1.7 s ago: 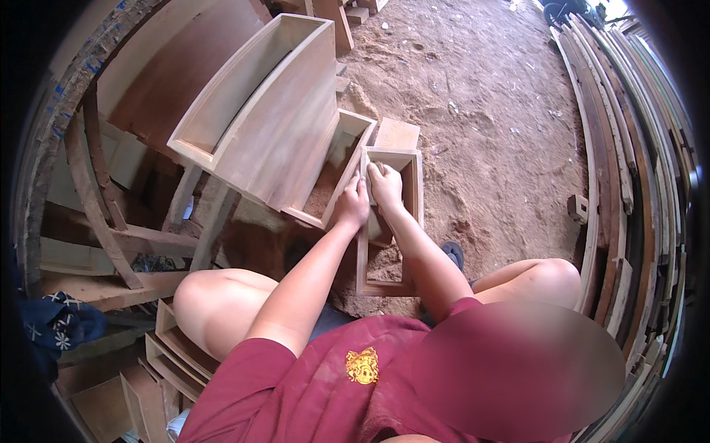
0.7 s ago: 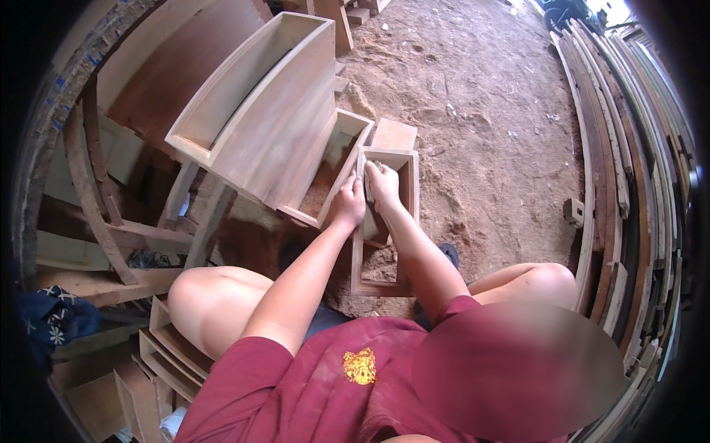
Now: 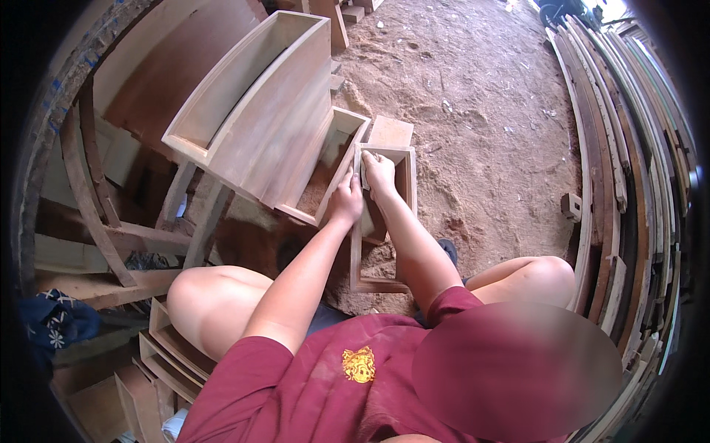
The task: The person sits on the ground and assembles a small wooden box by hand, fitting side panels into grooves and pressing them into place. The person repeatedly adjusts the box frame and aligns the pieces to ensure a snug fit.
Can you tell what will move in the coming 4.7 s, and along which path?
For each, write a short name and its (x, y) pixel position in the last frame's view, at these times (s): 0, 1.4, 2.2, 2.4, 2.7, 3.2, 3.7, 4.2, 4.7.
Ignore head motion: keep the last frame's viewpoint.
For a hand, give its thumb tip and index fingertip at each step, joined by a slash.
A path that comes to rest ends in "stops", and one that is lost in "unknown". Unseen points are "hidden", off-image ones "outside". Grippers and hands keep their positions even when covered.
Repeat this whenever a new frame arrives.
folded brown sandpaper: (367, 163) (367, 174) (367, 225) (372, 211) (368, 168) (367, 220) (371, 192) (371, 208) (396, 169)
left hand: (355, 174)/(352, 168) (353, 175)/(352, 173) (350, 171)/(352, 167) (356, 171)/(356, 169) (354, 168)/(357, 164) (354, 169)/(352, 166) (358, 170)/(357, 164) (357, 171)/(352, 170) (373, 177)/(355, 167)
right hand: (364, 154)/(360, 160) (365, 168)/(369, 172) (364, 225)/(369, 229) (369, 211)/(374, 216) (366, 168)/(372, 174) (364, 220)/(373, 222) (371, 193)/(373, 194) (367, 203)/(365, 204) (384, 160)/(398, 159)

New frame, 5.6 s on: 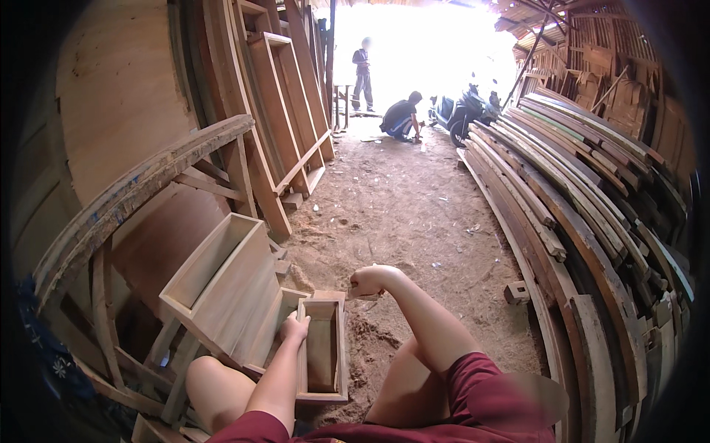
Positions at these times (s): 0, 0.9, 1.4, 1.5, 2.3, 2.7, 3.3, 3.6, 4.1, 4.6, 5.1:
small open wooden box frame: (322, 349) (325, 348) (327, 365) (310, 328) (331, 354) (335, 354) stops
folded brown sandpaper: (362, 293) (649, 147) (648, 144) (614, 117) (338, 304) (313, 295) (314, 297) (333, 287) (321, 318) (322, 312) (320, 312)
left hand: (307, 317)/(299, 311) (314, 320)/(304, 303) (311, 332)/(301, 315) (305, 313)/(294, 294) (311, 324)/(303, 309) (315, 323)/(303, 308) (315, 325)/(304, 309) (315, 324)/(302, 310) (310, 310)/(305, 307) stops
right hand: (351, 292)/(362, 289) (651, 133)/(646, 129) (636, 129)/(630, 135) (614, 114)/(611, 122) (326, 299)/(329, 302) (307, 290)/(315, 288) (307, 296)/(315, 289) (322, 287)/(330, 287) (315, 303)/(316, 308) stops

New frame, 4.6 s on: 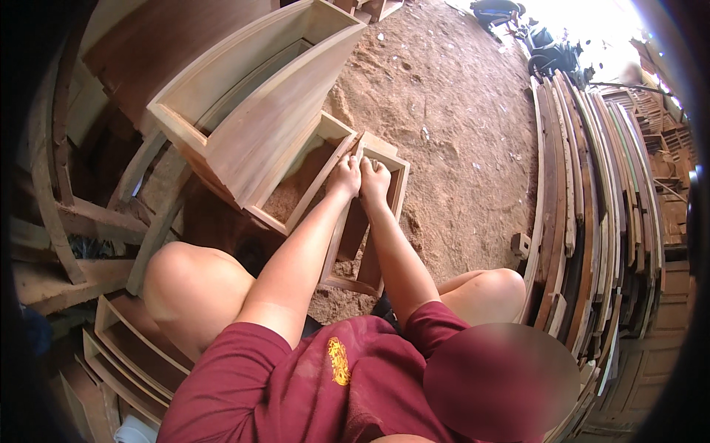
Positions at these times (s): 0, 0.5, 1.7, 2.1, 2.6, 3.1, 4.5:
small open wooden box frame: (364, 224) (365, 221) (355, 216) (353, 211) (355, 213) (360, 215) (347, 212)
folded brown sandpaper: (371, 166) (371, 166) (463, 204) (462, 214) (421, 217) (339, 275) (421, 194)
left hand: (353, 155)/(347, 153) (354, 154)/(348, 154) (346, 192)/(333, 163) (353, 188)/(327, 165) (348, 206)/(327, 186) (349, 207)/(336, 183) (337, 207)/(333, 197)
right hand: (365, 159)/(364, 166) (365, 158)/(362, 164) (456, 199)/(462, 200) (454, 212)/(459, 212) (416, 228)/(417, 221) (335, 277)/(340, 273) (417, 209)/(416, 178)

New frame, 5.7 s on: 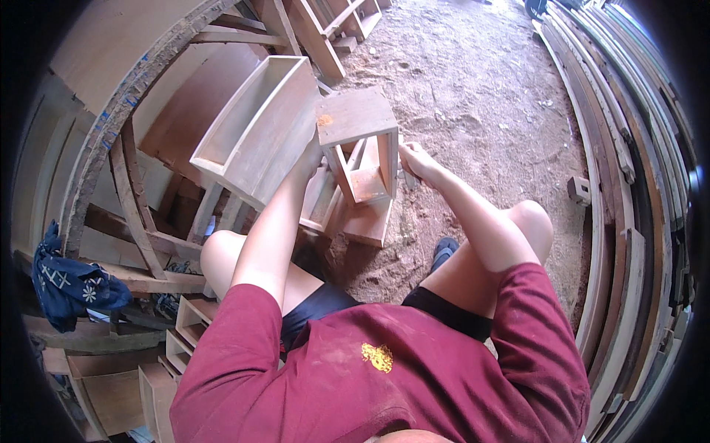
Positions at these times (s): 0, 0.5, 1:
folded brown sandpaper: (405, 158) (419, 125) (389, 85)
left hand: (313, 127)/(319, 134) (333, 119)/(315, 101) (348, 120)/(316, 103)
right hand: (391, 147)/(391, 152) (418, 115)/(415, 107) (387, 89)/(397, 92)

